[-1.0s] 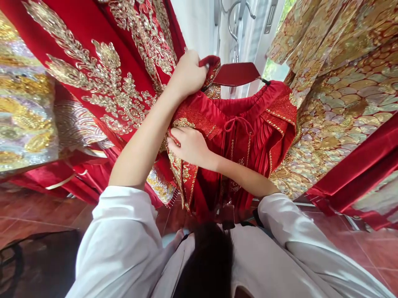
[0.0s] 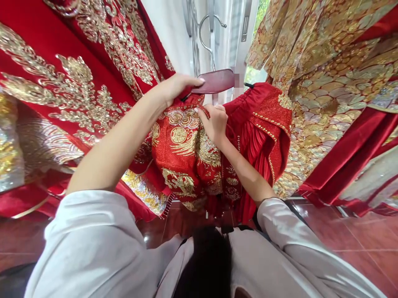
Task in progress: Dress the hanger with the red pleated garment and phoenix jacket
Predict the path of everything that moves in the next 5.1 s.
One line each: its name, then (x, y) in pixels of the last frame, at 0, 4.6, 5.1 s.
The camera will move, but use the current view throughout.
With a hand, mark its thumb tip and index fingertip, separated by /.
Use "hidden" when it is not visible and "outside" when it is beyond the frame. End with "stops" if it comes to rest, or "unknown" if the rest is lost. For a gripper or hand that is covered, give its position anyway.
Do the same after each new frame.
red jacket with gold phoenix embroidery: (187, 153) (182, 137) (187, 131)
red pleated skirt: (252, 145) (252, 145) (241, 161)
dark red hanger with metal hook: (215, 81) (207, 81) (213, 82)
left hand: (212, 83)/(195, 93) (246, 61)/(243, 54) (272, 118)/(285, 101)
right hand: (198, 109)/(201, 114) (318, 80)/(313, 70) (346, 96)/(337, 92)

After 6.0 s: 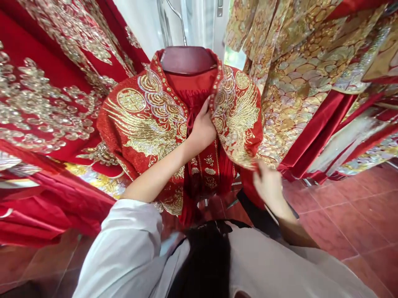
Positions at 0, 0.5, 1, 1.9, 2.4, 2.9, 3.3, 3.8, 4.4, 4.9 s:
red jacket with gold phoenix embroidery: (187, 128) (192, 137) (195, 131) (193, 130) (192, 134) (194, 129) (193, 129) (194, 131) (196, 126) (195, 124)
left hand: (216, 118)/(225, 112) (157, 54)/(144, 75) (143, 94)/(144, 98) (167, 168)/(166, 162) (190, 195)/(193, 195) (204, 171)/(210, 169) (205, 189)/(204, 190) (183, 193)/(184, 194) (202, 197)/(200, 197) (206, 194)/(203, 194)
right hand: (255, 173)/(251, 165) (208, 57)/(206, 57) unknown

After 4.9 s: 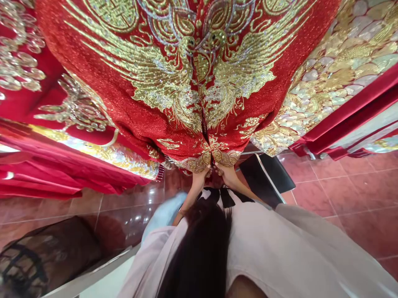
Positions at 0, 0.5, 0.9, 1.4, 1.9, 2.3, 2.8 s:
left hand: (211, 165)/(207, 165) (212, 161)/(209, 157) (212, 159)/(208, 155) (212, 159)/(207, 155) stops

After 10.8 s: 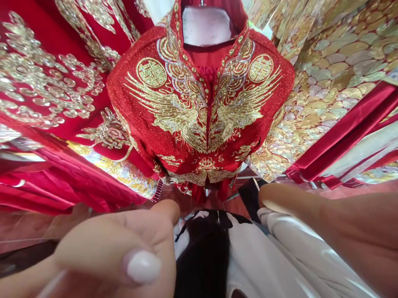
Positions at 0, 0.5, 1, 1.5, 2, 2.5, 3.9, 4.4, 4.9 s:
red jacket with gold phoenix embroidery: (205, 112) (205, 112) (205, 112) (206, 119) (205, 120) (198, 119) hidden hidden (282, 223)

